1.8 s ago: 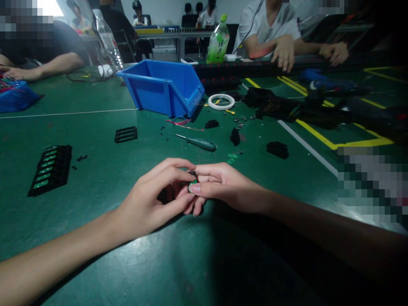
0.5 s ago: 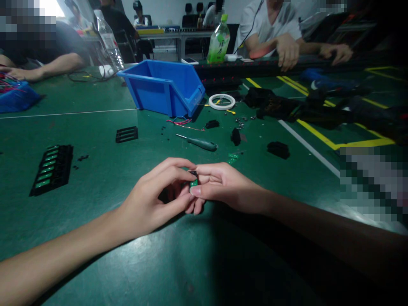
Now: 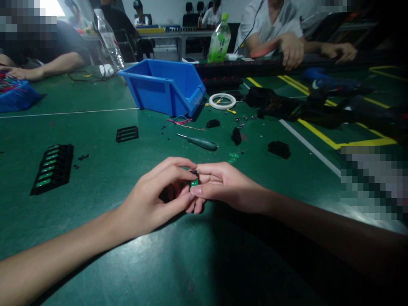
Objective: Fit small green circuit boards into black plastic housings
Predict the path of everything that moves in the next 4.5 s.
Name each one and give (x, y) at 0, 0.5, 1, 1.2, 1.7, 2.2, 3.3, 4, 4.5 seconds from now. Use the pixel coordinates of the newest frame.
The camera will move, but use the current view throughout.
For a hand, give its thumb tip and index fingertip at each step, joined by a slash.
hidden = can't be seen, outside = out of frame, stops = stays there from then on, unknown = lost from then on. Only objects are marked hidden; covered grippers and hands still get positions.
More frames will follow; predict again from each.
left hand: (193, 196)/(198, 183) (193, 197)/(197, 183) (193, 196)/(197, 184) (193, 196)/(197, 184) (193, 195)/(197, 184) (193, 195)/(197, 184) (193, 195)/(197, 185) (193, 196)/(197, 185) (208, 213)/(204, 184)
right hand: (189, 196)/(183, 190) (189, 195)/(182, 190) (186, 191)/(181, 191) (186, 190)/(182, 191) (187, 190)/(183, 191) (188, 190)/(183, 190) (186, 190)/(183, 191) (188, 190)/(185, 191) (187, 201)/(184, 201)

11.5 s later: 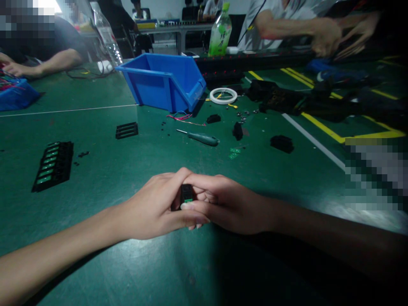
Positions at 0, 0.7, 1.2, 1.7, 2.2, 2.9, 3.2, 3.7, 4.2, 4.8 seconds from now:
small black housing with green circuit board: (187, 195) (187, 195) (187, 195) (187, 195) (187, 194) (187, 194) (187, 194) (188, 195) (187, 195) (193, 183)
left hand: (205, 217)/(196, 197) (205, 217)/(196, 198) (206, 219)/(197, 197) (205, 216)/(196, 197) (203, 215)/(199, 198) (204, 216)/(204, 198) (205, 216)/(204, 200) (206, 215)/(202, 197) (209, 222)/(196, 197) (196, 201)/(203, 171)
right hand: (188, 211)/(194, 213) (189, 213)/(189, 210) (188, 213)/(192, 212) (188, 215)/(189, 210) (188, 212)/(188, 212) (190, 213)/(190, 215) (192, 212)/(191, 215) (191, 213)/(189, 213) (186, 214)/(184, 210) (185, 193)/(180, 195)

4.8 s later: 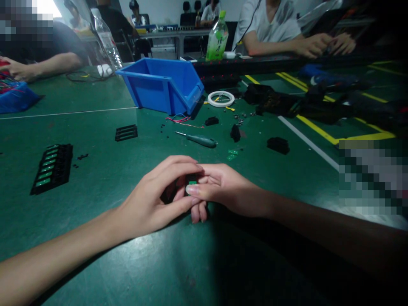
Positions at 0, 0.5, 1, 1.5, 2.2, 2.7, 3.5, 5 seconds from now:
left hand: (195, 201)/(202, 171) (192, 196)/(197, 185) (192, 197)/(198, 182) (192, 198)/(198, 182) (191, 198)/(198, 183) (192, 196)/(199, 182) (191, 195)/(199, 182) (191, 198)/(197, 185)

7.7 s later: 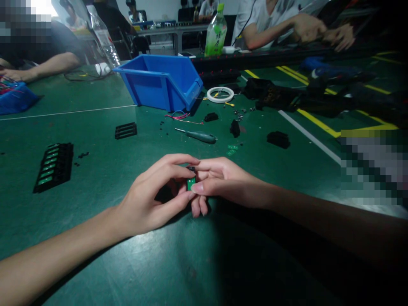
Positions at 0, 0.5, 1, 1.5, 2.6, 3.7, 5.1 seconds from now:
right hand: (190, 193)/(181, 190) (189, 192)/(182, 191) (190, 193)/(183, 190) (189, 193)/(184, 190) (184, 188)/(181, 191) stops

